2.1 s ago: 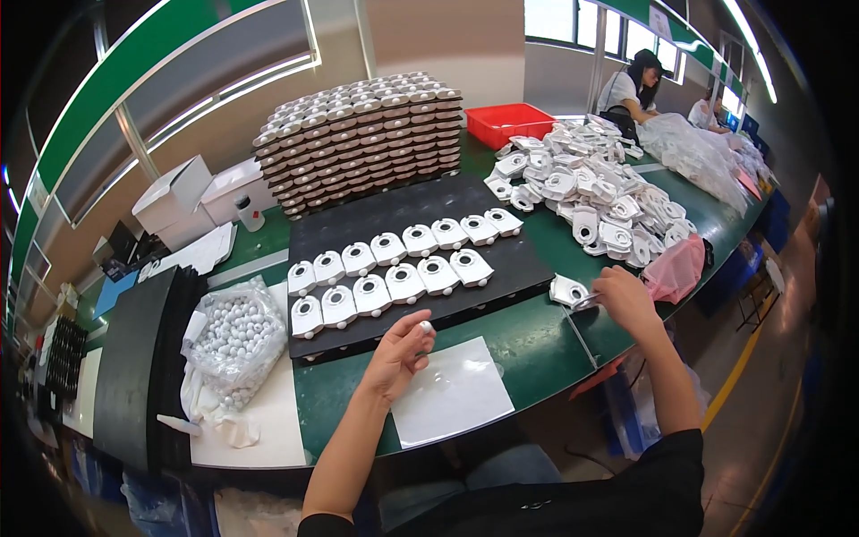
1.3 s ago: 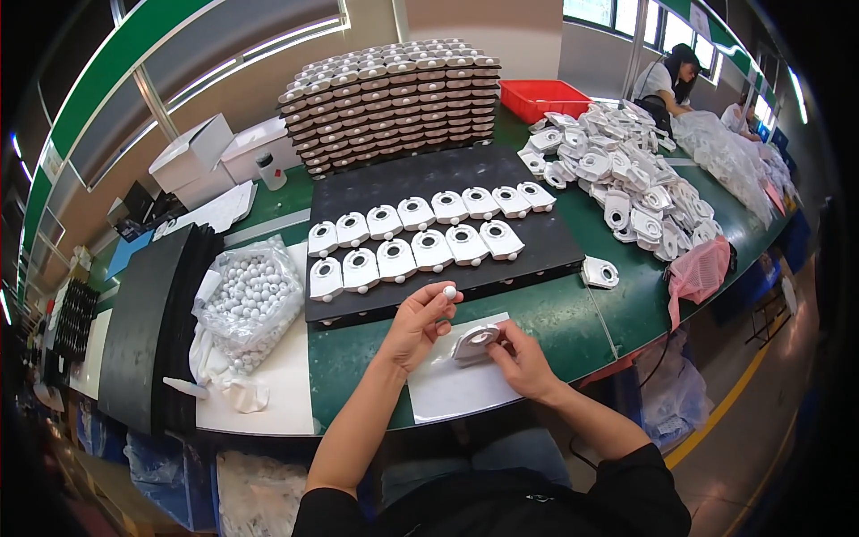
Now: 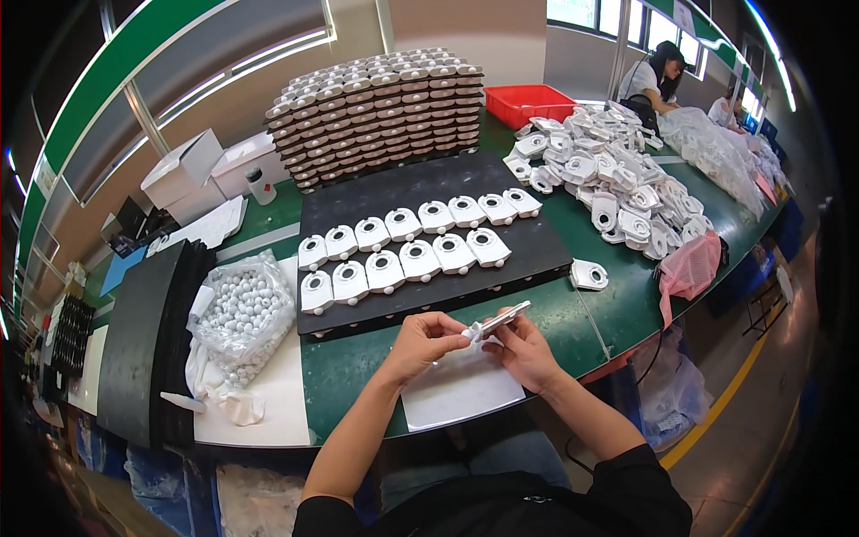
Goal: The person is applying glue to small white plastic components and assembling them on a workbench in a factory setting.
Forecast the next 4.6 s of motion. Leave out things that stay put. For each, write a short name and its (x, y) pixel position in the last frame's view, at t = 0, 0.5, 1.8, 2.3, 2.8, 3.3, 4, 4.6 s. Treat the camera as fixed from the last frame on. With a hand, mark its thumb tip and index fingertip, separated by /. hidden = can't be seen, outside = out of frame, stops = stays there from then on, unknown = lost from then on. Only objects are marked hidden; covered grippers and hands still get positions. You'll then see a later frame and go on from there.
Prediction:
white plastic plate with round hole: (501, 321) (488, 315) (519, 242) stops
white plastic plate with round hole: (588, 275) (588, 275) (599, 289) (526, 319) (465, 350) (466, 351) (508, 314) (504, 317)
small white ball: hidden hidden hidden (453, 308) (437, 298) (441, 298) (458, 322) (467, 333)
left hand: (470, 344)/(464, 336) (475, 352)/(448, 349) (228, 301)/(222, 310) (455, 318)/(452, 304) (435, 306)/(440, 291) (438, 306)/(442, 288) (461, 330)/(458, 315) (469, 345)/(469, 326)
right hand: (502, 327)/(496, 315) (496, 326)/(490, 313) (599, 306)/(613, 285) (548, 322)/(549, 317) (484, 356)/(481, 346) (485, 356)/(482, 345) (509, 322)/(501, 312) (509, 322)/(500, 313)

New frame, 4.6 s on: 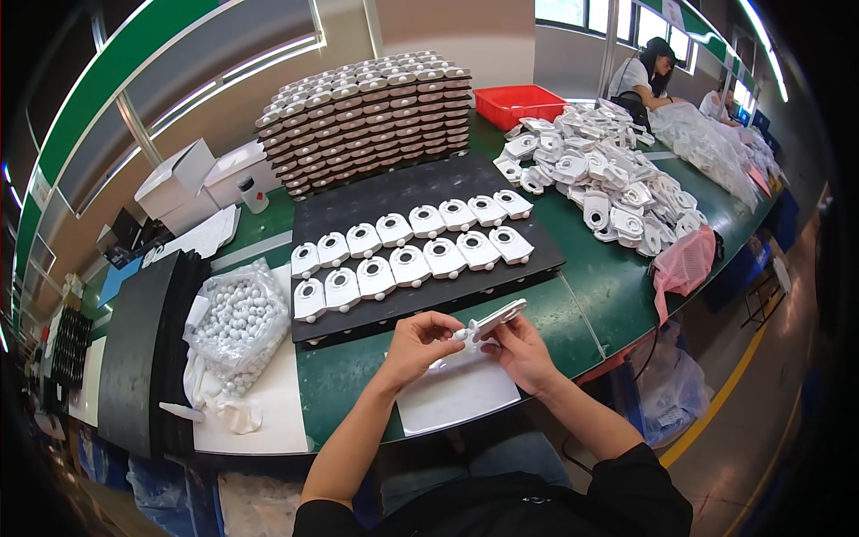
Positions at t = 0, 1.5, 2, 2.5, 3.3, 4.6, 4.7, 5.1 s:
white plastic plate with round hole: (510, 244) (510, 244) (510, 244) (472, 250) (441, 198) (470, 190) stops
white plastic plate with round hole: (497, 320) (536, 235) (507, 241) (501, 240) (466, 189) (497, 184) stops
white plastic plate with round hole: hidden hidden hidden hidden hidden (521, 188) (525, 195) (566, 231)
rows of assembled white plastic plates: (400, 248) (400, 248) (400, 248) (397, 248) (382, 201) (387, 196) stops
left hand: (462, 348)/(462, 329) (457, 340)/(457, 320) (385, 292)/(371, 259) (370, 311)/(347, 253) (354, 248)/(342, 210) (376, 207)/(376, 184) (394, 208)/(396, 179) (598, 411)/(683, 409)
right hand: (502, 324)/(492, 315) (543, 232)/(539, 228) (511, 270)/(504, 205) (494, 279)/(478, 220) (457, 220)/(450, 179) (526, 207)/(528, 194) (534, 216)/(538, 201) (582, 246)/(587, 232)

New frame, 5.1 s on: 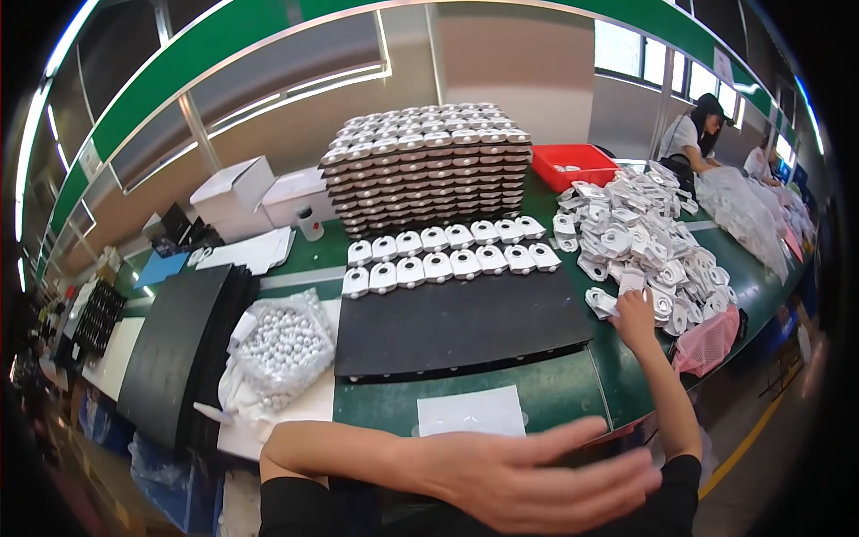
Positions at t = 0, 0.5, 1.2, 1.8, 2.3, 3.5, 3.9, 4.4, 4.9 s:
white plastic plate with round hole: (631, 286) (622, 339) (611, 356) (618, 351) (625, 352) (497, 407) (481, 409) (479, 414) (514, 373)
handful of small white balls: hidden hidden hidden hidden hidden (376, 351) (437, 373) (437, 384) (449, 384)
left hand: (582, 487)/(641, 498) (536, 449)/(568, 453) (561, 298)/(553, 263) (365, 284)/(342, 275) (290, 320)/(267, 306) (369, 337)/(379, 328) (433, 344)/(449, 352) (446, 365)/(457, 351) (472, 386)/(470, 374)
right hand: (614, 319)/(620, 306) (631, 327)/(634, 329) (620, 346)/(622, 348) (628, 338)/(629, 341) (633, 338)/(634, 340) (510, 415)/(508, 408) (493, 416)/(495, 411) (494, 419)/(493, 410) (516, 380)/(510, 369)

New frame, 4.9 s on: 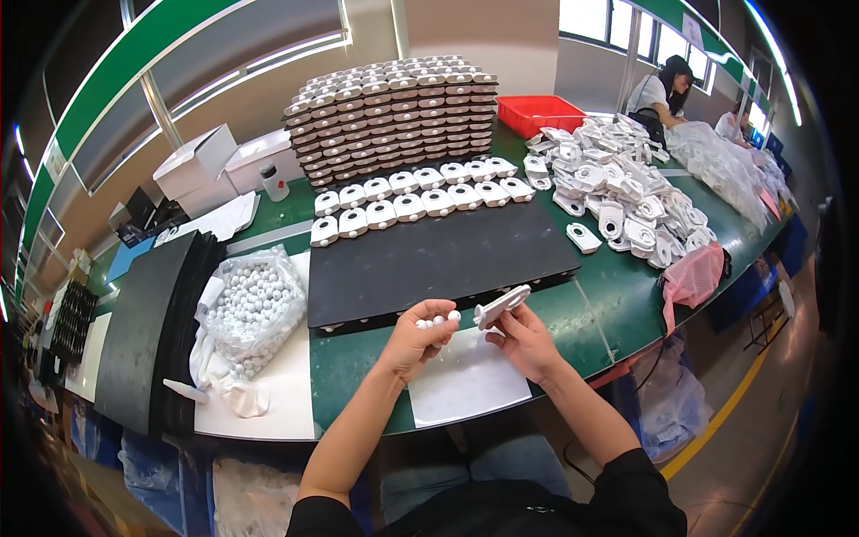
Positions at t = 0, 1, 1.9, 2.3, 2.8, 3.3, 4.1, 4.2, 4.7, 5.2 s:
white plastic plate with round hole: (502, 306) (462, 295) (399, 289) (461, 276) (404, 225) (335, 260) stops
white plastic plate with round hole: (582, 238) (582, 238) (582, 238) (582, 238) (582, 238) (582, 238) (598, 263) (604, 289) (493, 340) (476, 347)
handful of small white balls: (432, 322) hidden hidden hidden (410, 295) (425, 319) stops
left hand: (458, 322)/(454, 310) (433, 328)/(427, 313) (360, 326)/(355, 293) (405, 286)/(410, 288) (401, 267)/(421, 270) (427, 291)/(433, 298) (440, 295)/(451, 283) (443, 298)/(452, 286) (439, 295)/(446, 291) (436, 295)/(445, 288)
right hand: (505, 313)/(496, 303) (467, 307)/(459, 301) (404, 300)/(393, 287) (448, 275)/(441, 266) (411, 227)/(425, 203) (340, 255)/(350, 247) (602, 269)/(608, 256) (609, 294)/(616, 273) (510, 345)/(505, 339) (490, 351)/(487, 345)

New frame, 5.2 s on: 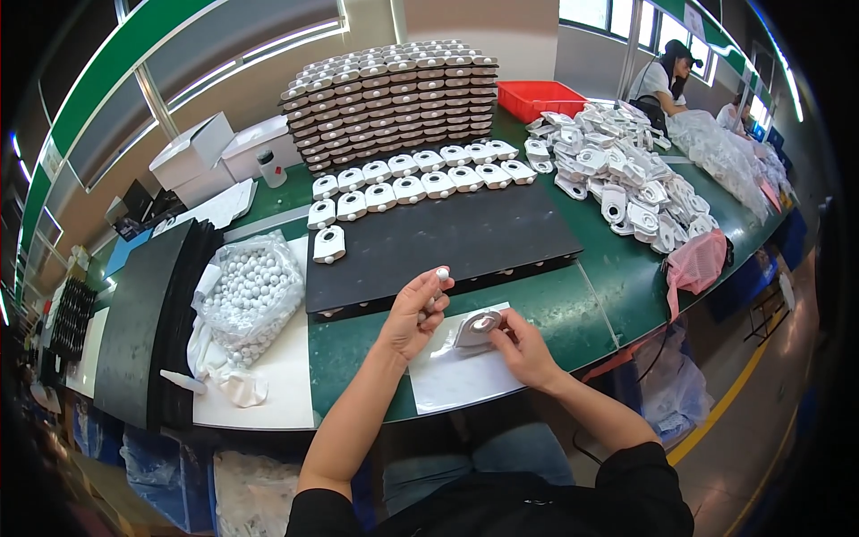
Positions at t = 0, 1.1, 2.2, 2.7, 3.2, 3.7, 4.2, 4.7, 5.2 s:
white plastic plate with round hole: (478, 332) (513, 299) (392, 230) (359, 238) (358, 248) (359, 246) (358, 243) stops
handful of small white balls: (429, 302) (452, 312) hidden (440, 316) (440, 320) (443, 316) (434, 321) (429, 313) (427, 313)
left hand: (437, 278)/(446, 271) (479, 321)/(474, 309) (443, 277)/(440, 278) (457, 294)/(457, 289) (454, 292)/(455, 292) (458, 296)/(462, 290) (450, 302)/(454, 290) (435, 281)/(446, 288) (431, 282)/(444, 292)
right hand: (492, 336)/(489, 329) (517, 304)/(509, 294) (411, 230)/(409, 222) (369, 232)/(375, 230) (322, 241)/(321, 221) (329, 238)/(328, 226) (336, 255)/(329, 234) (640, 177)/(666, 173) (635, 195)/(653, 193)

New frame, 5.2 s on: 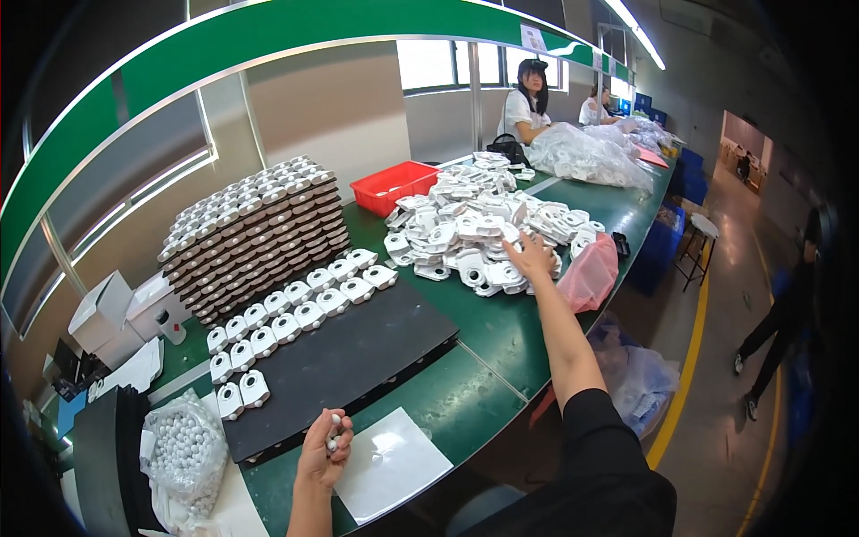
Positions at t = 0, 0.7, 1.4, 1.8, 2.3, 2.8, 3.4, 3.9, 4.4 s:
white plastic plate with round hole: hidden hidden (486, 290) (466, 375) (385, 440) (385, 442) (403, 411) (402, 406) (389, 410)
left hand: (326, 411)/(341, 415) (322, 408)/(341, 411) (336, 413)/(343, 409) (340, 414)/(343, 399) (331, 409)/(337, 407) (332, 412)/(336, 403) (354, 421)/(352, 410) (378, 435)/(370, 423) (388, 442)/(368, 433)
right hand: (505, 245)/(524, 233) (485, 265)/(503, 247) (486, 301)/(489, 286) (475, 382)/(472, 367) (400, 442)/(394, 434) (399, 444)/(395, 437) (405, 418)/(396, 409) (408, 407)/(399, 401) (396, 415)/(387, 409)

